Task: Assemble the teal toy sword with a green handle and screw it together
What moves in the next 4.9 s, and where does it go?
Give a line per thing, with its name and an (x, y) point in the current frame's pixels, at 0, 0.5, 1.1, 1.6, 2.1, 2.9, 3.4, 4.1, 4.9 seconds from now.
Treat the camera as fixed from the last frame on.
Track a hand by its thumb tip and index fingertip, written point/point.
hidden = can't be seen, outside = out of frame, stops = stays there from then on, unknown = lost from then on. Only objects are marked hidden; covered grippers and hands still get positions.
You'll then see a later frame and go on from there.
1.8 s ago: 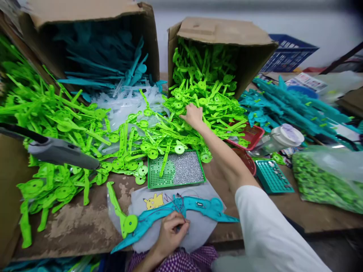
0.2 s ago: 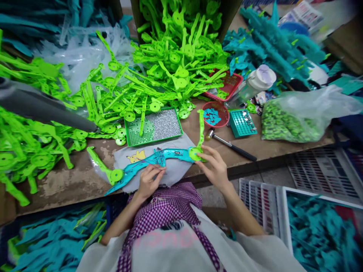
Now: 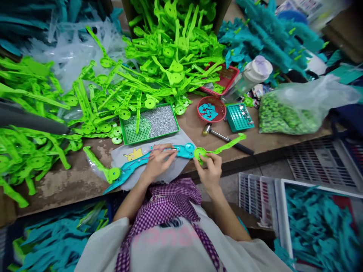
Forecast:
green plastic handle piece with round end: (214, 151) (192, 137) (191, 136) (191, 134) (191, 137) (191, 125) (191, 131) stops
teal toy sword body: (155, 154) (157, 156) (158, 155) (168, 147) stops
left hand: (174, 155)/(175, 154) (173, 157)/(173, 156) (173, 156)/(174, 157) (186, 158)/(186, 162) (170, 145)/(169, 148) (193, 154)/(201, 134) (183, 134)/(183, 134) (186, 138)/(186, 139) (187, 137)/(189, 139)
right hand: (197, 160)/(196, 156) (193, 153)/(189, 153) (191, 154)/(183, 147) (196, 140)/(189, 125) (194, 152)/(199, 156) (187, 142)/(189, 152) (187, 140)/(185, 135) (188, 136)/(187, 140) (189, 136)/(188, 137)

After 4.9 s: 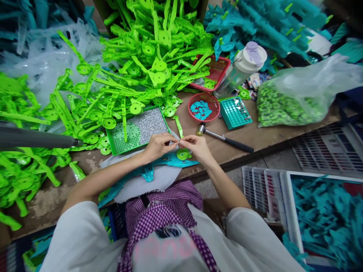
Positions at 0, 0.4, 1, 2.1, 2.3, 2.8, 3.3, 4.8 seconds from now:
green plastic handle piece with round end: (181, 136) (181, 136) (182, 139) (181, 141) (181, 140) (181, 142) stops
left hand: (177, 142)/(179, 144) (180, 142)/(181, 138) (185, 167)/(187, 155) (181, 166)/(187, 158) (180, 166)/(186, 158) (182, 165)/(187, 157) (184, 130)/(184, 131) (180, 146)/(179, 148)
right hand: (179, 142)/(179, 141) (182, 140)/(182, 140) (181, 128)/(181, 130) (179, 129)/(179, 129) (179, 130)/(180, 130) (177, 131)/(180, 127) (183, 131)/(181, 127) (180, 130)/(177, 128)

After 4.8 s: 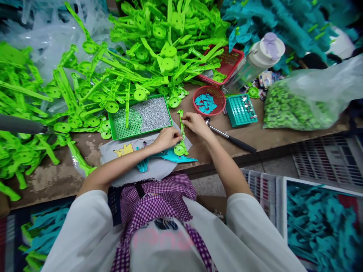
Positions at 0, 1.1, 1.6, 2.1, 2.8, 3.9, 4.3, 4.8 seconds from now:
left hand: (181, 138)/(180, 140) (183, 136)/(180, 140) (181, 137)/(180, 140) (182, 137)/(181, 138) (183, 137)/(182, 139) (182, 137)/(182, 135) (182, 137)/(185, 133) (183, 137)/(182, 134)
right hand: (182, 122)/(180, 120) (184, 128)/(182, 127) (184, 128)/(183, 130) (185, 136)/(183, 137) (185, 138)/(185, 137) (181, 130)/(184, 131) (186, 126)/(186, 128) (186, 126)/(186, 126)

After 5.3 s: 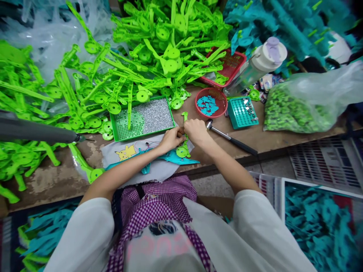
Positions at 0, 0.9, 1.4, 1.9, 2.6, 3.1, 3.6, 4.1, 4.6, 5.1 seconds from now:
left hand: (185, 139)/(184, 136) (185, 139)/(183, 136) (185, 139)/(186, 131) (185, 139)/(187, 131) (185, 139)/(186, 131) (185, 139)/(186, 132) (185, 139)/(185, 132) (185, 139)/(186, 132) (185, 139)/(187, 124) (185, 139)/(187, 123)

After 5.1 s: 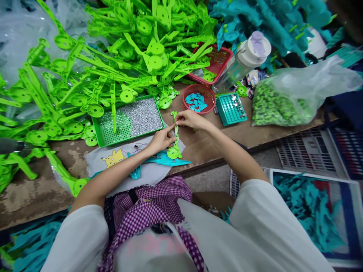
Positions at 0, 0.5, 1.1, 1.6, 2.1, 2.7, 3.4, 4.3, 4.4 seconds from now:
left hand: (175, 139)/(177, 123) (175, 139)/(177, 124) (175, 139)/(178, 132) (175, 139)/(176, 128) (175, 139)/(176, 122) stops
right hand: (176, 124)/(175, 125) (177, 124)/(174, 124) (177, 124)/(173, 123) (175, 125)/(175, 123) (176, 129)/(178, 129) (178, 128)/(177, 128) (177, 126)/(176, 127) (179, 131)/(177, 129) (178, 132)/(177, 130)

